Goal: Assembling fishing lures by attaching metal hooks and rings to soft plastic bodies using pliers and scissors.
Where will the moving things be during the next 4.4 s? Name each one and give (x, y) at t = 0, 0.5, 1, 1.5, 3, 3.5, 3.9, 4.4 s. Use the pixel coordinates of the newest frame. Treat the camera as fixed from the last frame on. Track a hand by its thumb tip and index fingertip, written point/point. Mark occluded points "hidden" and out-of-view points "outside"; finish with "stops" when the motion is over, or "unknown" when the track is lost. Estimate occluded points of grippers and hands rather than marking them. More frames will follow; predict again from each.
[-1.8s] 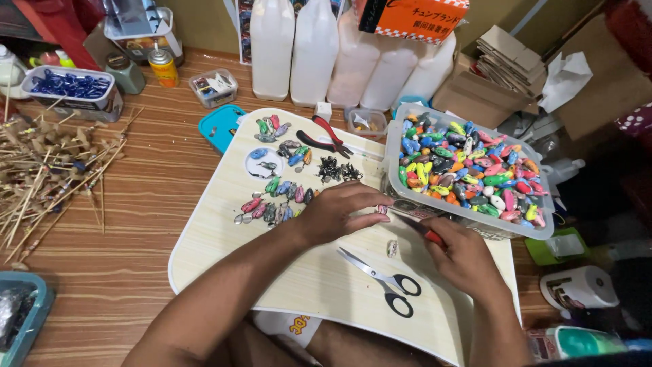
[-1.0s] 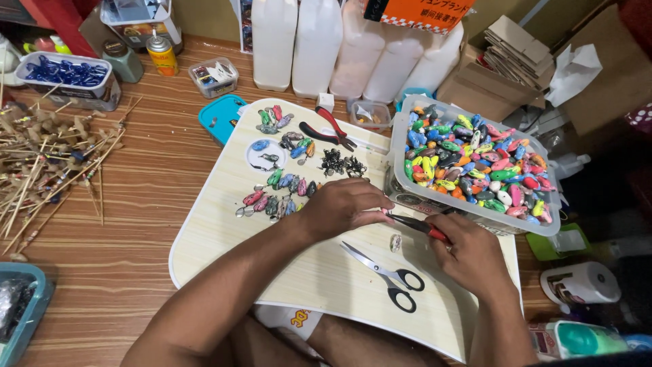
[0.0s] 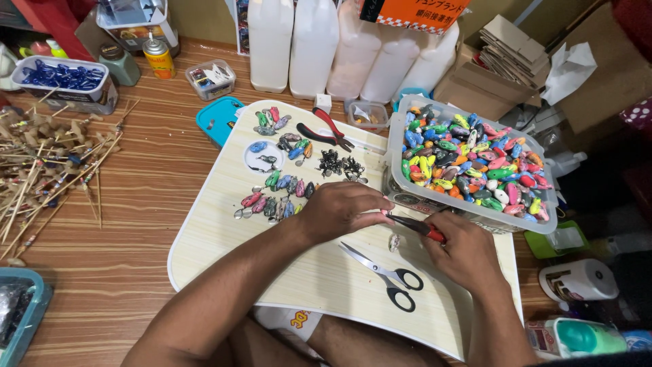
pink patterned soft lure: (385, 212) (385, 212) (379, 206) (380, 208) (391, 201) (396, 204) (395, 204) (394, 209)
red-handled needle-nose pliers: (422, 227) (422, 225) (417, 220) (415, 220) (403, 216) hidden hidden hidden
left hand: (385, 216)/(387, 207) (384, 215)/(385, 206) (382, 209)/(384, 200) (381, 211)/(384, 201) (387, 204)/(397, 190) (391, 208)/(397, 198) (388, 210)/(397, 200) (388, 210)/(398, 204)
right hand: (428, 242)/(426, 229) (429, 229)/(438, 222) (420, 230)/(430, 221) (419, 222)/(430, 218) (406, 230)/(414, 214) (403, 211)/(406, 200) (400, 213)/(405, 201) (395, 219)/(403, 208)

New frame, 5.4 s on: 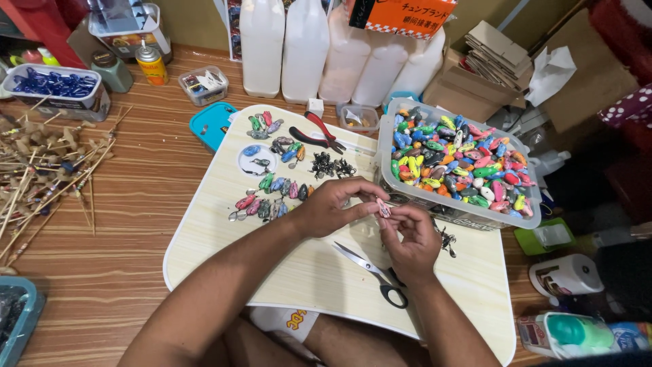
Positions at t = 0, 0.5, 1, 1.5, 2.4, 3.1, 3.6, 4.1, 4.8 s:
pink patterned soft lure: (384, 209) (385, 211) (387, 208) (386, 209) (381, 201) (380, 200) (372, 199) stops
red-handled needle-nose pliers: hidden hidden hidden hidden hidden hidden (396, 221) (393, 219) (433, 220)
right hand: (382, 221)/(396, 208) (383, 222)/(395, 212) (383, 220)/(398, 208) (384, 220)/(397, 204) (381, 217)/(394, 204) (380, 212)/(389, 198) (415, 236)/(418, 221) (408, 245)/(407, 221) (436, 250)/(431, 247)

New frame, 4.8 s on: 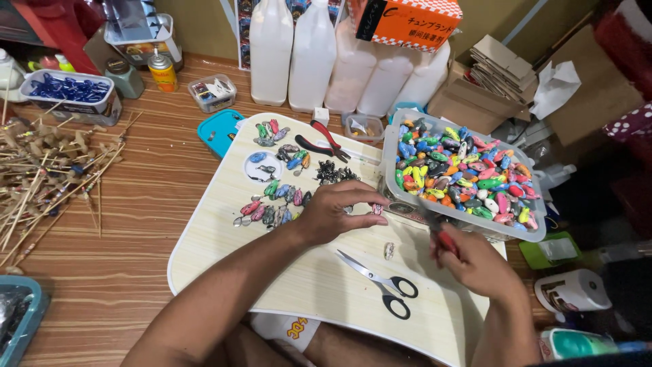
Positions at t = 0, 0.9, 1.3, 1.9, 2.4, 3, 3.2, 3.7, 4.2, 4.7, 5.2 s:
pink patterned soft lure: (377, 209) (385, 221) (392, 243) (392, 243) (395, 257) (384, 225) (383, 224) (377, 211) (371, 191) (373, 192) (378, 192)
red-handled needle-nose pliers: (438, 228) (416, 236) (415, 248) (417, 246) (417, 253) (419, 233) (419, 233) (418, 229) (404, 223) (397, 231) (391, 226)
left hand: (382, 221)/(386, 202) (385, 233)/(392, 218) (391, 259)/(402, 243) (392, 257)/(404, 242) (395, 271)/(409, 258) (386, 234)/(393, 219) (383, 233)/(391, 219) (378, 218)/(385, 204) (373, 201)/(380, 184) (375, 202)/(382, 185) (377, 202)/(386, 177)
right hand: (441, 258)/(435, 255) (415, 245)/(402, 235) (404, 258)/(414, 259) (404, 255)/(410, 252) (408, 263)/(425, 262) (421, 245)/(416, 231) (421, 247)/(417, 234) (420, 245)/(424, 237) (406, 239)/(421, 232) (403, 247)/(411, 234) (394, 213)/(393, 202)

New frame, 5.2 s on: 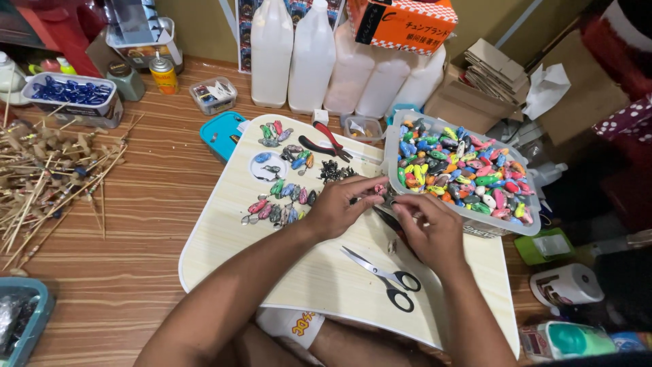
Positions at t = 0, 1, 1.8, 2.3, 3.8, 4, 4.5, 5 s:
pink patterned soft lure: (380, 190) (388, 201) (389, 207) (391, 206) (390, 213) stops
left hand: (379, 200)/(388, 175) (384, 212)/(393, 193) (385, 215)/(399, 191) (384, 209)/(395, 198) (387, 215)/(395, 206) (386, 214)/(394, 205) (379, 204)/(388, 192) (383, 215)/(392, 203)
right hand: (395, 210)/(394, 200) (392, 209)/(391, 206) (389, 210)/(393, 199) (397, 214)/(400, 202) (393, 222)/(401, 212) (394, 221)/(403, 212) (389, 225)/(402, 211) (393, 223)/(403, 212)

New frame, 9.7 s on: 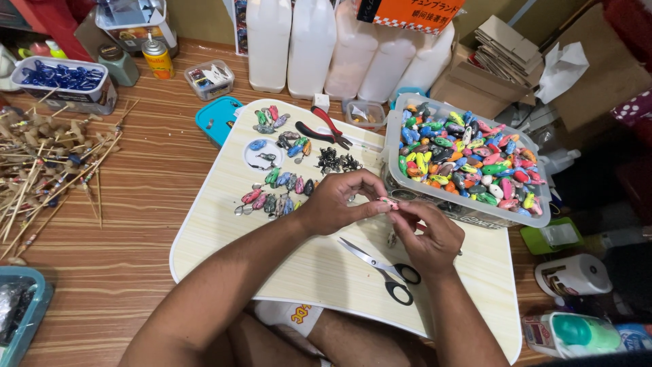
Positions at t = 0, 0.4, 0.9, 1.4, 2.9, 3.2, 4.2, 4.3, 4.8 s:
pink patterned soft lure: (389, 204) (392, 202) (391, 200) (390, 202) (390, 203) (389, 204) (384, 191) (381, 186) (383, 198)
left hand: (384, 210)/(384, 195) (382, 208)/(385, 192) (382, 205)/(385, 188) (384, 210)/(393, 194) (379, 201)/(389, 188) (378, 201)/(390, 188) (375, 189)/(384, 178) (371, 184)/(381, 173) (377, 194)/(384, 175)
right hand: (391, 212)/(401, 202) (389, 217)/(403, 195) (394, 212)/(405, 199) (398, 209)/(404, 201) (392, 216)/(403, 205) (390, 218)/(402, 203) (416, 221)/(414, 209) (418, 225)/(416, 213) (387, 212)/(397, 184)

